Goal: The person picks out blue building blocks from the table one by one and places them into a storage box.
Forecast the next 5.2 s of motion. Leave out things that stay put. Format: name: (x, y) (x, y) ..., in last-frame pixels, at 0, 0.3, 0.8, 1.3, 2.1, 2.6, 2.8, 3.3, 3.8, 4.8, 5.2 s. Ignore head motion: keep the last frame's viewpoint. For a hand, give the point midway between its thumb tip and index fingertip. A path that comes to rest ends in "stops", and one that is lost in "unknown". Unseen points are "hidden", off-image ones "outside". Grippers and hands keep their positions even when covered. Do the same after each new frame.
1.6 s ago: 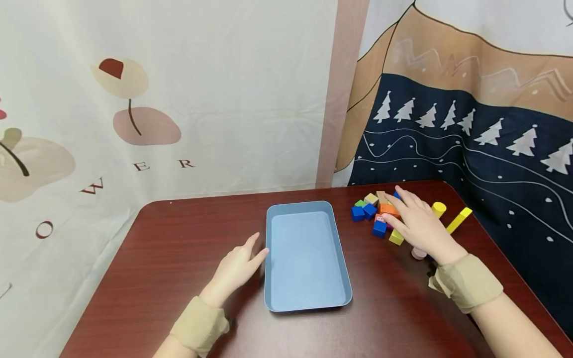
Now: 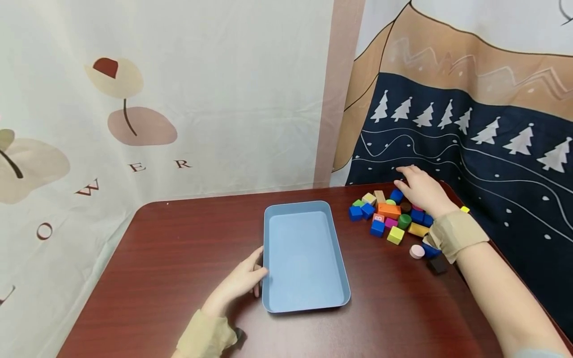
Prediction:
blue cube block: (396, 196) (396, 196) (396, 196) (396, 196) (395, 195) (397, 194) (396, 193) (388, 186) (365, 179) (311, 196) (298, 203)
right hand: (389, 176) (389, 178) (389, 185) (388, 192) (388, 195) (389, 192) (389, 191) (380, 182) (356, 177) (300, 195) (287, 202)

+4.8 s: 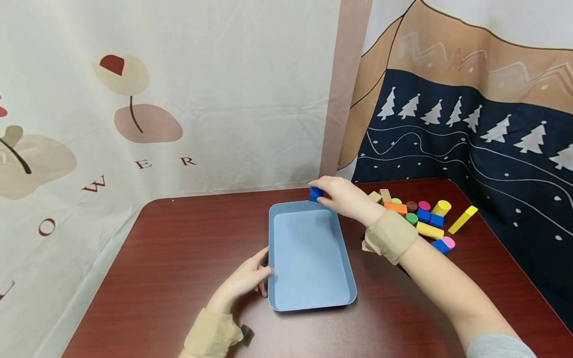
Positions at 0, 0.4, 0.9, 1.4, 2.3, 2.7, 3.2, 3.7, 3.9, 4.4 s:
blue cube block: (316, 194) (303, 201) (294, 207) (284, 214) (284, 223) stops
right hand: (305, 193) (292, 200) (282, 206) (271, 213) (271, 220) (270, 221) (270, 222) (270, 220) (270, 219) (280, 212)

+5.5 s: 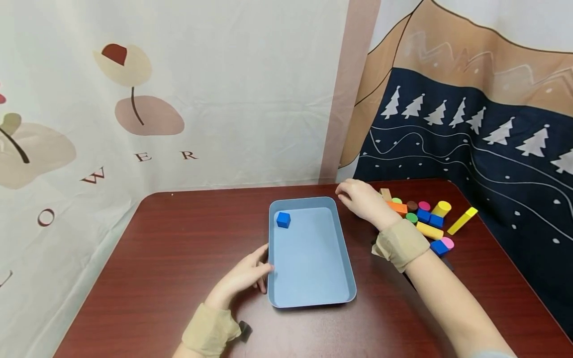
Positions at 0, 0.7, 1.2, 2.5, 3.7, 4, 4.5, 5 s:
blue cube block: (361, 210) (361, 210) (361, 210) (359, 211) (348, 202) (341, 199) (327, 202) (315, 207)
right hand: (330, 196) (341, 208) (346, 211) (348, 212) (337, 200) (330, 198) (315, 200) (303, 206)

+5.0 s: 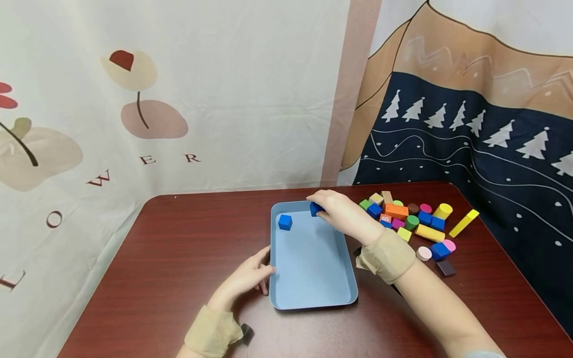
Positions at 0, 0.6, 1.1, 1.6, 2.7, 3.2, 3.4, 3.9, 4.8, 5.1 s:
blue cube block: (316, 209) (299, 217) (293, 224) (289, 232) (288, 240) stops
right hand: (304, 208) (288, 216) (279, 224) (276, 232) (274, 241) (274, 241) (274, 242) (274, 242) (273, 236) (277, 232)

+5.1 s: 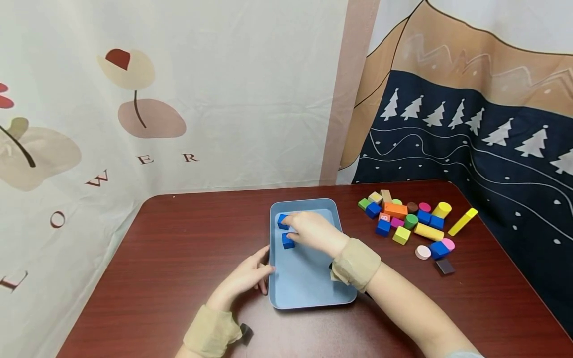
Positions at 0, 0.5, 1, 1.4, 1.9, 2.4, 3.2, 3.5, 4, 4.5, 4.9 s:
right hand: (276, 231) (291, 223) (310, 214) (322, 211) (338, 211) (349, 212) (354, 214) stops

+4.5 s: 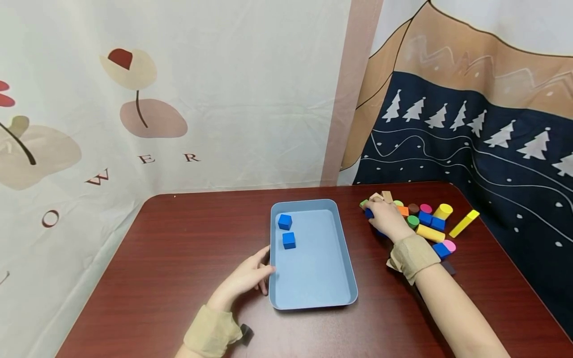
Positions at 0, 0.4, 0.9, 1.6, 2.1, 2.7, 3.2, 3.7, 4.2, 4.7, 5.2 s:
blue cube block: (370, 213) (370, 212) (370, 210) (362, 205) (351, 204) (332, 212) (314, 225) (301, 237) (292, 256) (289, 269) (289, 269)
right hand: (358, 214) (358, 212) (360, 209) (351, 203) (340, 202) (319, 211) (302, 227) (289, 239) (280, 259) (277, 272) (278, 274)

